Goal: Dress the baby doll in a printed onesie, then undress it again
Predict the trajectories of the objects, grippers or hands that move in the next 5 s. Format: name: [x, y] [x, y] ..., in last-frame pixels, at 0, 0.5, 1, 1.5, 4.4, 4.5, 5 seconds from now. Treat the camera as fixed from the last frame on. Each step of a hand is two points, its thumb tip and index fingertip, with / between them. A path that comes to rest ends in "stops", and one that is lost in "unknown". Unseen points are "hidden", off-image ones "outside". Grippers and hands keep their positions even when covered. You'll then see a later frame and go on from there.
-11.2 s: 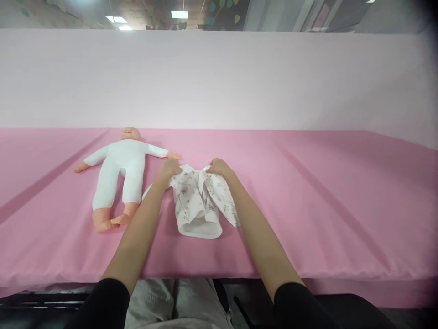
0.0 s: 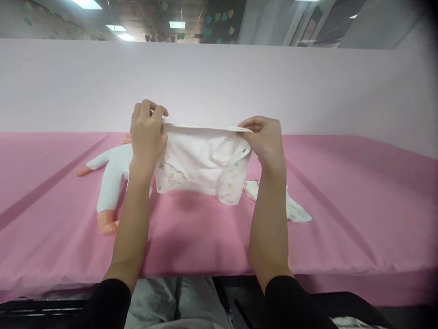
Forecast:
white onesie with pastel print: [201, 163] [210, 157] [208, 167] [200, 182] [199, 181] [200, 180] [204, 180]
left hand: [166, 120]/[171, 115] [163, 135]/[171, 121] unknown
right hand: [239, 131]/[237, 129] [269, 127]/[263, 118] [271, 132]/[265, 123] [227, 165]/[226, 162] [244, 163]/[249, 169] [237, 173]/[240, 174] unknown

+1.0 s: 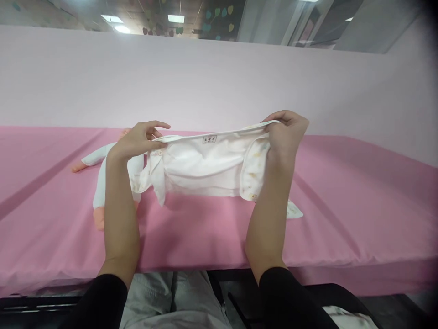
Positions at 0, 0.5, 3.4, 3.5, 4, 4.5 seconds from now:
white onesie with pastel print: [205, 164] [197, 180] [197, 178] [198, 178] [202, 177] [202, 179]
right hand: [268, 130]/[262, 122] [224, 163]/[223, 160] [241, 162]/[246, 168] [234, 171]/[237, 171] unknown

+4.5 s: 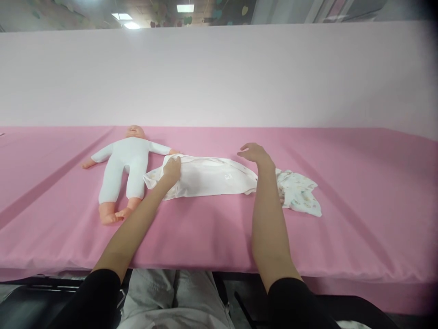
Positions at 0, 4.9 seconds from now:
baby doll with white body: [129, 159] [205, 167]
right hand: [240, 155]/[241, 151] [213, 157]/[210, 156]

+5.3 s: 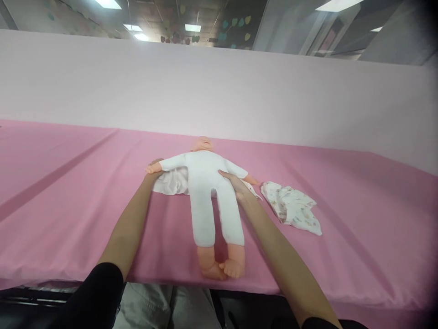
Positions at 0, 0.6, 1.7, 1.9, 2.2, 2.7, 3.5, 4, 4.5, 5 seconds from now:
baby doll with white body: [209, 180] [211, 183] [214, 181] [214, 181] [212, 182] [211, 184] [212, 185] [204, 187] stops
white onesie with pastel print: hidden [174, 184] [167, 180] [166, 180] [165, 181] [163, 179] [168, 179] [166, 175] [179, 175] [177, 179]
right hand: [217, 173]/[214, 174] [219, 177]/[219, 176] [177, 159]/[173, 146] [179, 159]/[174, 146] [178, 163]/[172, 152] [175, 166]/[172, 156] [177, 170]/[175, 169] [188, 155]/[190, 157] [195, 161]/[191, 154] [186, 171]/[184, 166]

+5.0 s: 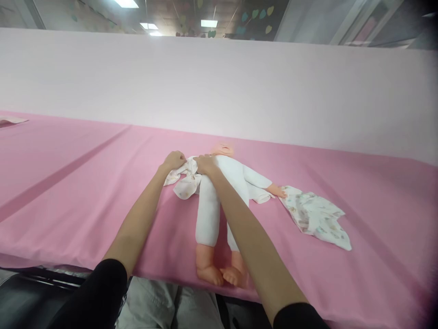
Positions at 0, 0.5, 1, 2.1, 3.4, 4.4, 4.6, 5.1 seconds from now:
baby doll with white body: [213, 187] [213, 187] [211, 186] [226, 179] [226, 178] [223, 186] stops
white onesie with pastel print: [186, 176] [186, 181] [186, 181] [185, 178] [184, 184] [192, 174] [180, 170] [182, 168]
left hand: [184, 161]/[185, 164] [193, 150]/[194, 153] [194, 149]/[197, 151] [184, 165]/[184, 165] [191, 172]/[188, 168] [189, 174]/[194, 161] [209, 166]/[215, 163] [222, 154]/[221, 158]
right hand: [197, 169]/[194, 163] [199, 162]/[197, 160] [198, 157]/[198, 148] [196, 164]/[191, 159] [194, 167]/[191, 156] [244, 176]/[239, 176] [246, 183]/[238, 179] [234, 185]/[231, 182]

